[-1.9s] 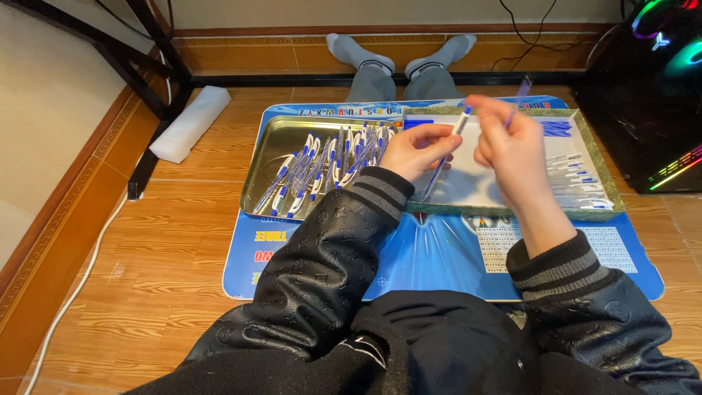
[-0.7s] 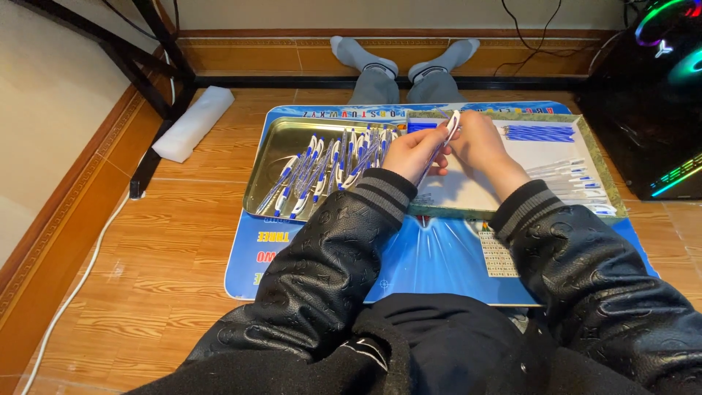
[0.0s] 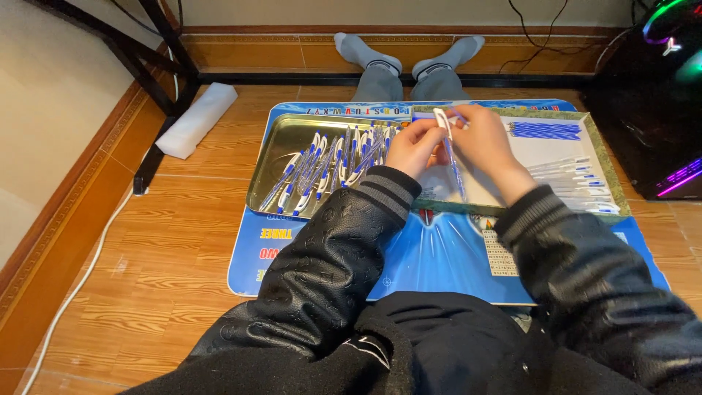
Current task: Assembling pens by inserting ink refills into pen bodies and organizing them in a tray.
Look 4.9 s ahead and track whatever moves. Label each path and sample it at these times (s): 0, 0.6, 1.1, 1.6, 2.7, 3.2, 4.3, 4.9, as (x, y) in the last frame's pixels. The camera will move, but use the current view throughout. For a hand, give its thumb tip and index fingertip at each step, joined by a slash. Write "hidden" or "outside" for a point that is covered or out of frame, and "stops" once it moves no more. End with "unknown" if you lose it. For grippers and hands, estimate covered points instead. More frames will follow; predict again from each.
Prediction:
thin blue ink refill: hidden (584, 105) outside (566, 150) (600, 66) (444, 185) (442, 183) (508, 99)
clear pen body with white clip: (452, 154) (495, 109) (562, 19) (559, 172) hidden hidden hidden hidden
thin blue ink refill: (454, 162) (493, 110) (489, 101) (472, 87) (502, 107) (442, 73) (442, 73) (484, 94)
left hand: (447, 130)/(446, 126) (441, 128)/(441, 127) (457, 144)/(465, 143) (448, 135)/(455, 133) (471, 148)/(474, 150) (433, 121)/(436, 119) (432, 120)/(437, 117) (452, 138)/(454, 136)
right hand: (449, 127)/(446, 120) (516, 105)/(516, 93) outside (552, 168)/(553, 158) (544, 71)/(529, 65) (443, 194)/(445, 192) (434, 200)/(432, 202) (488, 110)/(481, 130)

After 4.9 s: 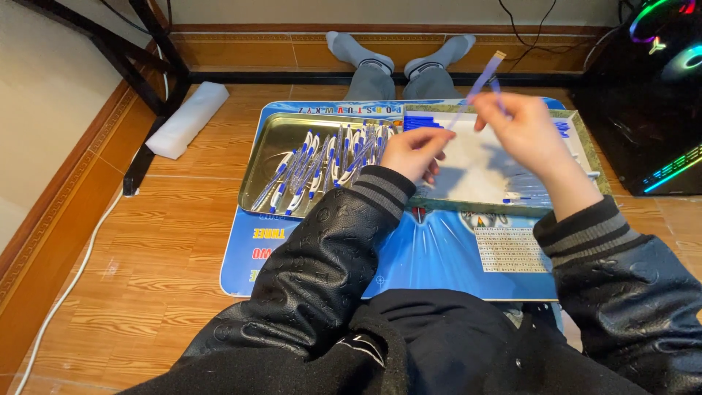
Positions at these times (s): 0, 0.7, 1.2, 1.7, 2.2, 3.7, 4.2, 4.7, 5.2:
thin blue ink refill: (499, 97) (536, 94) (536, 101) (543, 112) (549, 123) (520, 138) (473, 128) (453, 156) (489, 133)
thin blue ink refill: (475, 91) (543, 99) (536, 110) (534, 124) hidden hidden hidden hidden hidden
clear pen body with white clip: hidden hidden hidden hidden hidden hidden (391, 124) (419, 134) (441, 150)
blue pen plunger: hidden hidden hidden hidden hidden hidden (374, 84) (392, 98) (418, 107)
thin blue ink refill: hidden hidden hidden hidden hidden hidden hidden (423, 139) (444, 157)
left hand: (444, 136)/(446, 134) (453, 147)/(457, 145) (447, 146)/(456, 144) (448, 145)/(457, 144) (375, 126)/(371, 117) (332, 152)/(330, 149) (375, 94)/(369, 70) (397, 100)/(392, 85) (429, 119)/(430, 119)
right hand: (479, 108)/(473, 127) (539, 102)/(538, 95) (528, 112)/(530, 106) (544, 131)/(547, 126) (533, 134)/(540, 129) (507, 142)/(500, 141) (462, 135)/(441, 147) (429, 163)/(427, 177) (475, 132)/(473, 170)

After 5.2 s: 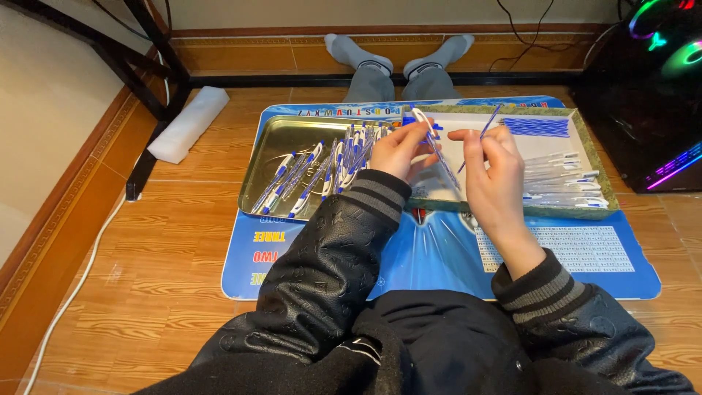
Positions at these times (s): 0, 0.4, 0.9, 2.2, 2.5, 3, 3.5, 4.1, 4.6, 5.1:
thin blue ink refill: (483, 134) (481, 157) (482, 139) (548, 111) (518, 85) (433, 117) (421, 123) (478, 153) (569, 123) (568, 149)
clear pen body with white clip: (438, 151) (443, 154) (452, 155) (454, 172) (444, 173) (448, 172) (451, 177) (431, 155) (483, 127) (593, 42)
blue pen plunger: (415, 110) (420, 109) (442, 112) (493, 129) (467, 96) (417, 140) hidden hidden hidden hidden
thin blue ink refill: (441, 158) (445, 160) (454, 163) (450, 176) (441, 177) (444, 178) (447, 181) (432, 161) (483, 127) (490, 100)
left hand: (425, 121)/(427, 121) (436, 126)/(435, 125) (452, 136)/(446, 131) (473, 154)/(469, 154) (462, 147)/(466, 157) (465, 149)/(466, 156) (469, 153)/(468, 157) (424, 123)/(421, 106) (431, 135)/(434, 127) (437, 133)/(448, 133)
right hand: (469, 133)/(468, 171) (454, 141)/(443, 133) (486, 130)/(466, 132) (505, 115)/(492, 112) (480, 100)/(482, 95) (426, 132)/(427, 131) (418, 135)/(419, 133) (457, 155)/(443, 157) (512, 136)/(510, 123) (677, 20)/(666, 4)

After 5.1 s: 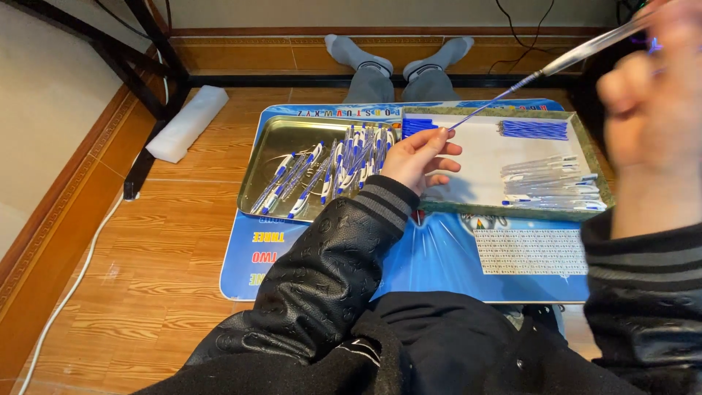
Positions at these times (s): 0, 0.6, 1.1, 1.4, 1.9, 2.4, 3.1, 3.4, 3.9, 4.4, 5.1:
thin blue ink refill: (571, 150) (568, 171) (576, 176) (590, 129) (635, 74) (442, 175) (504, 117) (533, 98) hidden hidden hidden
clear pen body with white clip: (598, 44) (545, 184) (544, 196) hidden hidden hidden hidden hidden hidden hidden hidden
thin blue ink refill: (494, 101) (469, 90) (471, 89) (490, 102) (520, 116) (385, 75) (436, 81) (480, 108) (526, 122) hidden hidden
left hand: (440, 133)/(450, 134) (425, 123)/(438, 130) (426, 124)/(440, 129) (439, 132)/(447, 132) (472, 166)/(476, 166) (397, 118)/(399, 120) (428, 129)/(426, 129) (460, 153)/(464, 154) (452, 150)/(458, 152) (447, 150)/(453, 152) (337, 155)/(321, 140)
right hand: (682, 23)/(671, 6) (550, 191)/(551, 185) (553, 202)/(558, 194) (548, 139)/(532, 138) (579, 74)/(560, 68) (432, 199)/(431, 195) (474, 125)/(462, 139) (484, 119)/(478, 113) (539, 123)/(542, 117) (537, 128)/(540, 122) (541, 146)/(545, 147)

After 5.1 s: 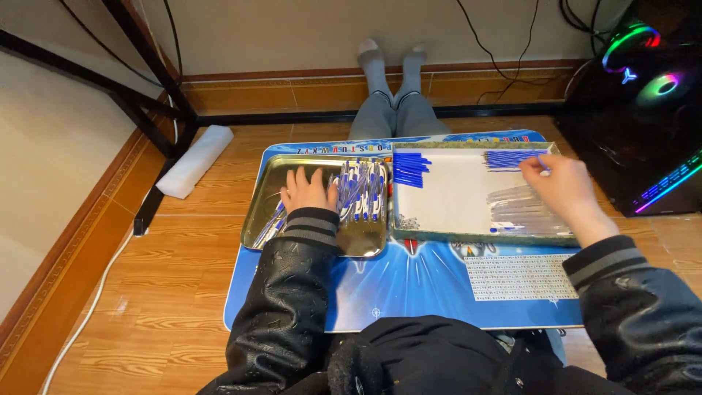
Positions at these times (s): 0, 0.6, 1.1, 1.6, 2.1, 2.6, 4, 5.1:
thin blue ink refill: hidden (533, 164) (532, 163) (497, 173) (451, 187) (478, 189) (476, 170) hidden
clear pen body with white clip: hidden hidden (284, 215) (372, 175) (403, 167) (421, 194) (424, 216) (430, 213)
blue pen plunger: hidden hidden hidden (371, 140) (376, 137) (391, 157) (447, 171) (411, 164)
thin blue ink refill: hidden hidden hidden hidden (409, 176) (425, 199) (421, 224) (427, 219)
left hand: (333, 186)/(318, 172) (314, 200)/(313, 183) (302, 206)/(303, 190) (378, 153)/(366, 125) (386, 156)/(393, 139) (409, 174)/(403, 166) (439, 203)/(434, 189) (434, 191)/(443, 191)
right hand: (527, 171)/(530, 171) (521, 172)/(523, 173) (521, 168)/(524, 168) (467, 164)/(461, 159) (422, 187)/(406, 191) (442, 174)/(422, 179) (439, 175)/(430, 176) (417, 162)/(417, 161)

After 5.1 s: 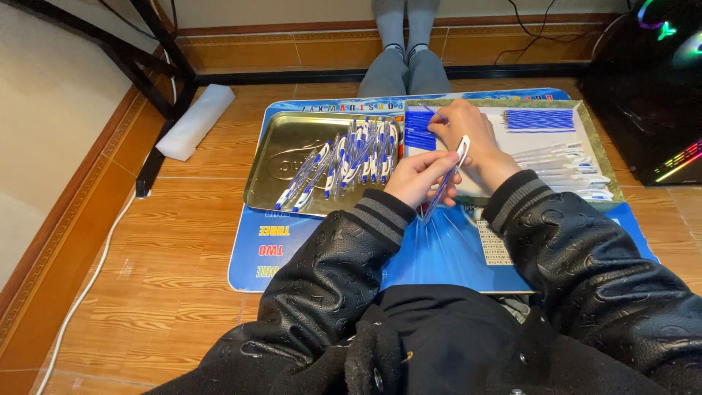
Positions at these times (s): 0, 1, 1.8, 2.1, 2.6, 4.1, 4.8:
thin blue ink refill: hidden (518, 149) (560, 143) (574, 141) (578, 164) (435, 173) (435, 174)
clear pen body with white clip: (446, 179) (442, 143) (608, 54) (552, 153) (546, 181) hidden hidden
thin blue ink refill: (443, 184) (447, 145) (469, 111) (463, 105) (461, 105) (440, 96) (436, 95)
left hand: (453, 155)/(461, 155) (416, 136)/(408, 126) (419, 138)/(433, 136) (415, 135)/(430, 135) (414, 134)/(429, 134) (397, 127)/(408, 131) (394, 126)/(405, 130)
right hand: (433, 126)/(433, 125) (477, 158)/(466, 142) (688, 22)/(662, 24) (545, 152)/(546, 130) (560, 187)/(562, 180) (432, 199)/(429, 195) (432, 201)/(430, 196)

